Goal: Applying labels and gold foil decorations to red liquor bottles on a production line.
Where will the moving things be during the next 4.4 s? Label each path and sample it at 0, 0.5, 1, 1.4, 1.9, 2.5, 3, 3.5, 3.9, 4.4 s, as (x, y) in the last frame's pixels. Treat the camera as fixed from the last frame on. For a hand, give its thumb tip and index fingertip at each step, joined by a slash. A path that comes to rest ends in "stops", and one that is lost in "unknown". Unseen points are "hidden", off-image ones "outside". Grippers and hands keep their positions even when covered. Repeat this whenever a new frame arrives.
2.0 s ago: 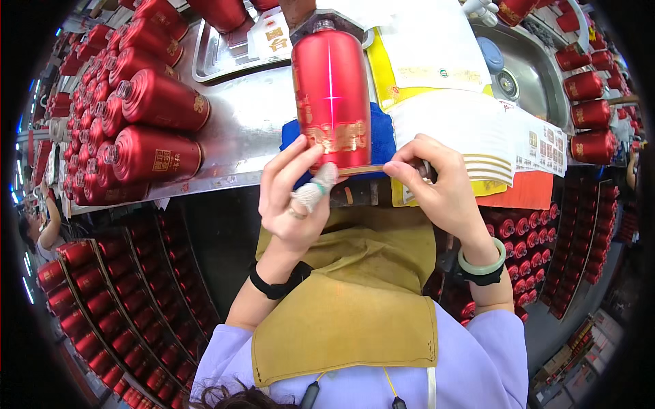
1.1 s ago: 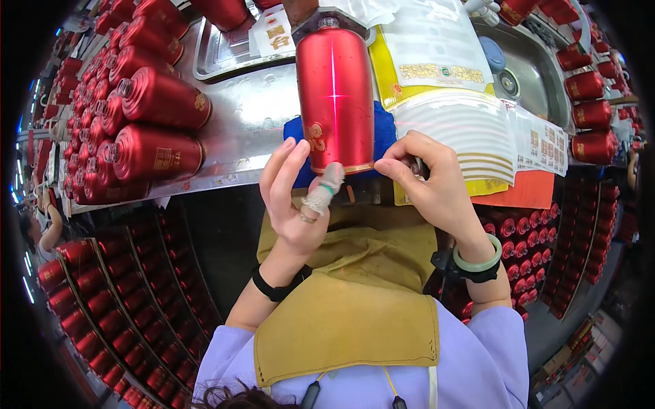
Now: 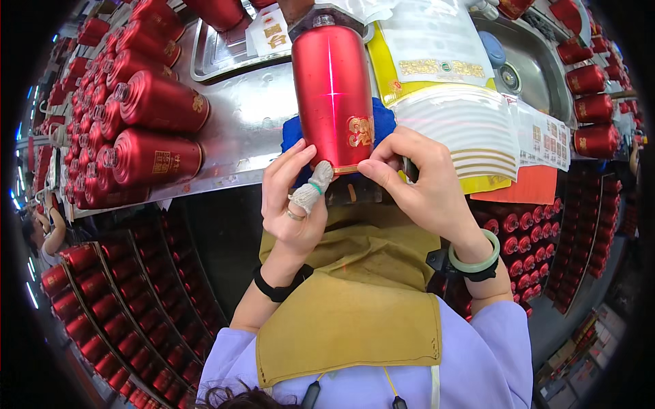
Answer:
dark green scraper card: (408, 168) (406, 160) (396, 163) (397, 163) (408, 162) (379, 185) (378, 186) (379, 183) (429, 152) hidden
left hand: (326, 169)/(313, 149) (326, 169)/(323, 154) (326, 169)/(318, 152) (326, 169)/(318, 152) (367, 173)/(318, 146) (331, 165)/(304, 134) (329, 161)/(314, 125) (336, 162)/(319, 128) (330, 166)/(296, 121) (331, 162)/(300, 115)
right hand: (365, 166)/(379, 164) (364, 158)/(382, 164) (354, 156)/(375, 161) (355, 157)/(374, 164) (411, 150)/(407, 134) (384, 157)/(386, 153) (385, 158)/(385, 156) (390, 156)/(390, 154) (441, 133)/(435, 123) (528, 125)/(535, 109)

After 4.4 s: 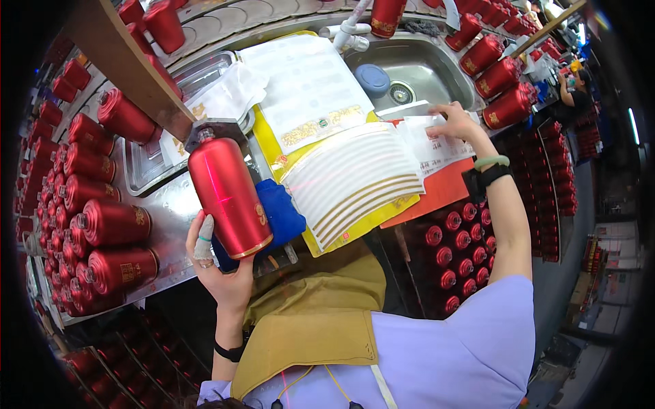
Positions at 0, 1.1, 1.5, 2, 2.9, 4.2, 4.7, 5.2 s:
red liquor bottle: (229, 194) (212, 200) (212, 198) (213, 199) (214, 199) (209, 201) stops
dark green scraper card: hidden (245, 159) (250, 155) (258, 150) (262, 159) (261, 229) (258, 236) (271, 193)
thin gold foil strip: (252, 249) (240, 255) (238, 255) (240, 254) (240, 254) (228, 257) (223, 259) (232, 256)
square gold seal label: (436, 133) (210, 189) (211, 184) (209, 185) stops
left hand: (249, 242)/(210, 217) (243, 212)/(199, 174) (233, 199)/(204, 169) (238, 202)/(203, 171) (238, 202)/(202, 171) (206, 195)/(205, 171) (209, 197)/(203, 171) (194, 199)/(196, 176)
right hand: (430, 131)/(433, 112) (226, 177)/(234, 166) (226, 152)/(237, 133) (219, 171)/(242, 145) (221, 180)/(245, 151) (253, 213)/(247, 196) (252, 220)/(247, 207) (265, 177)/(256, 170)

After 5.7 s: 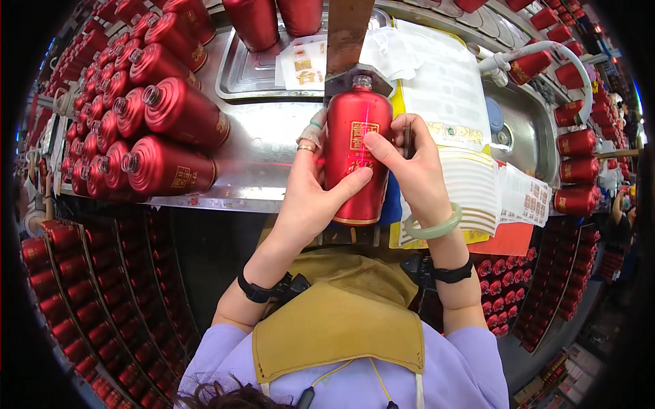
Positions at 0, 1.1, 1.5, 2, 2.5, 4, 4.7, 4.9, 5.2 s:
red liquor bottle: (358, 155) (357, 155) (359, 155) (356, 155) (355, 152) (191, 23) (193, 43) stops
dark green scraper card: (407, 141) (406, 126) (361, 76) (388, 95) (348, 187) (467, 132) (459, 31) (459, 11) outside
left hand: (371, 169)/(333, 112) (372, 170)/(335, 115) (368, 172)/(332, 116) (332, 106)/(321, 83) (288, 112)/(310, 107) (214, 11)/(165, 10) outside outside (322, 5)/outside
right hand: (366, 136)/(388, 131) (411, 110)/(400, 87) (393, 95)/(371, 65) (406, 110)/(391, 80) (372, 201)/(350, 198) (475, 134)/(482, 116) (425, 25)/(438, 12) outside outside

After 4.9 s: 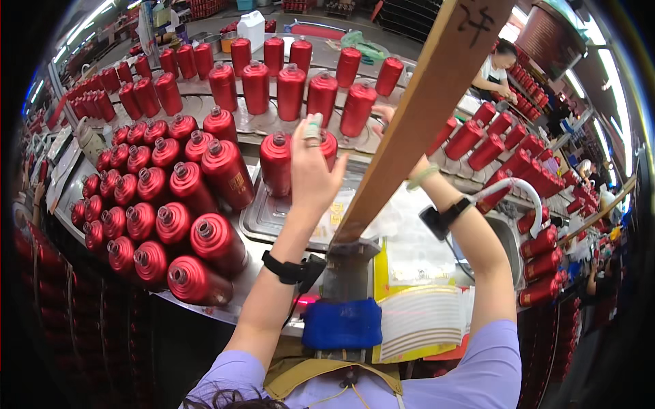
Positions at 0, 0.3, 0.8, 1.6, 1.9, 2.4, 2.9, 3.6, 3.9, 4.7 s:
red liquor bottle: (358, 109) (372, 114) (429, 136) (375, 347) (366, 328) (366, 306) stops
dark green scraper card: (436, 182) (439, 156) (440, 121) hidden hidden (432, 275) hidden hidden hidden hidden
gold two-character label: hidden hidden hidden hidden hidden hidden hidden hidden (374, 201) (411, 199)
left hand: (344, 156)/(315, 118) (334, 166)/(330, 136) (336, 155)/(322, 120) (358, 315)/(350, 288) (356, 293)/(346, 283) (356, 317)/(329, 272) (361, 321)/(337, 279) (359, 325)/(332, 275) stops
right hand: (376, 131)/(378, 117) (377, 97)/(383, 87) (439, 124)/(438, 124) (373, 311)/(384, 275) (368, 302)/(378, 273) (428, 274)/(428, 269) (369, 217)/(356, 212) (369, 220)/(362, 213) (380, 225)/(375, 225) (421, 205)/(424, 209)

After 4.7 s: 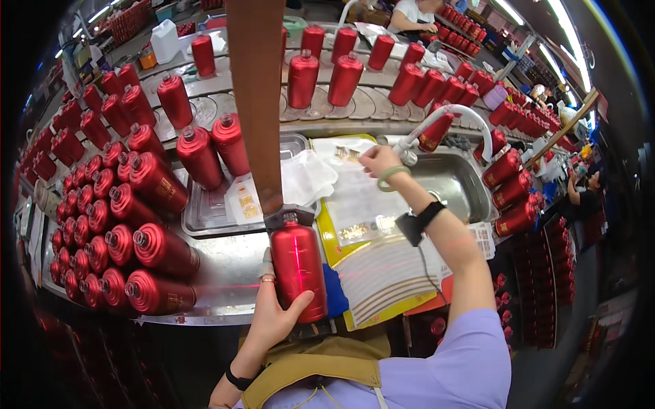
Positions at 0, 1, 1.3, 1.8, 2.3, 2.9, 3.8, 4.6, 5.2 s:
dark green scraper card: hidden (408, 193) (362, 255) (325, 228) (328, 235) (329, 237) (329, 238) (336, 235) (329, 227)
gold two-character label: (347, 154) (382, 185) (312, 271) (303, 265) stops
left hand: (311, 294)/(271, 247) (324, 320)/(278, 259) (320, 310)/(272, 250) (312, 278)/(275, 239) (308, 279)/(278, 243) (310, 279)/(277, 242) (309, 277)/(272, 240) (292, 257)/(270, 230) (300, 262)/(272, 230)
right hand: (359, 158)/(364, 161) (402, 191)/(394, 184) (353, 252)/(335, 252) (300, 244)/(312, 242) (301, 243)/(307, 238) (301, 243)/(308, 240) (299, 243)/(306, 240) (301, 237)/(310, 226) (297, 230)/(304, 227)

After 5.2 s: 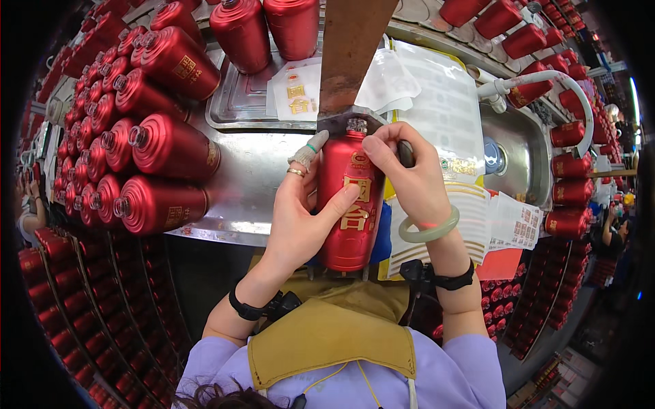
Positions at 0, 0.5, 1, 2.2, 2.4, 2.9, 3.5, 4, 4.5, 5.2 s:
dark green scraper card: (405, 153) (368, 149) (402, 121) (406, 190) (396, 199) (365, 226) (411, 189) (420, 183) (433, 169) (343, 170)
left hand: (355, 190)/(325, 137) (356, 189)/(325, 137) (341, 183)/(323, 140) (366, 208)/(327, 152) (351, 205)/(320, 154) (294, 200)/(316, 168) (383, 278)/(370, 214) (391, 271)/(384, 210) (368, 195)/(360, 138) (267, 162)/(312, 149)
right hand: (362, 147)/(371, 144) (384, 133)/(367, 119) (407, 110)/(391, 99) (403, 181)/(412, 133) (386, 194)/(377, 168) (374, 256)/(348, 251) (413, 192)/(420, 172) (430, 185)/(437, 165) (440, 168)/(445, 139) (372, 201)/(349, 190)

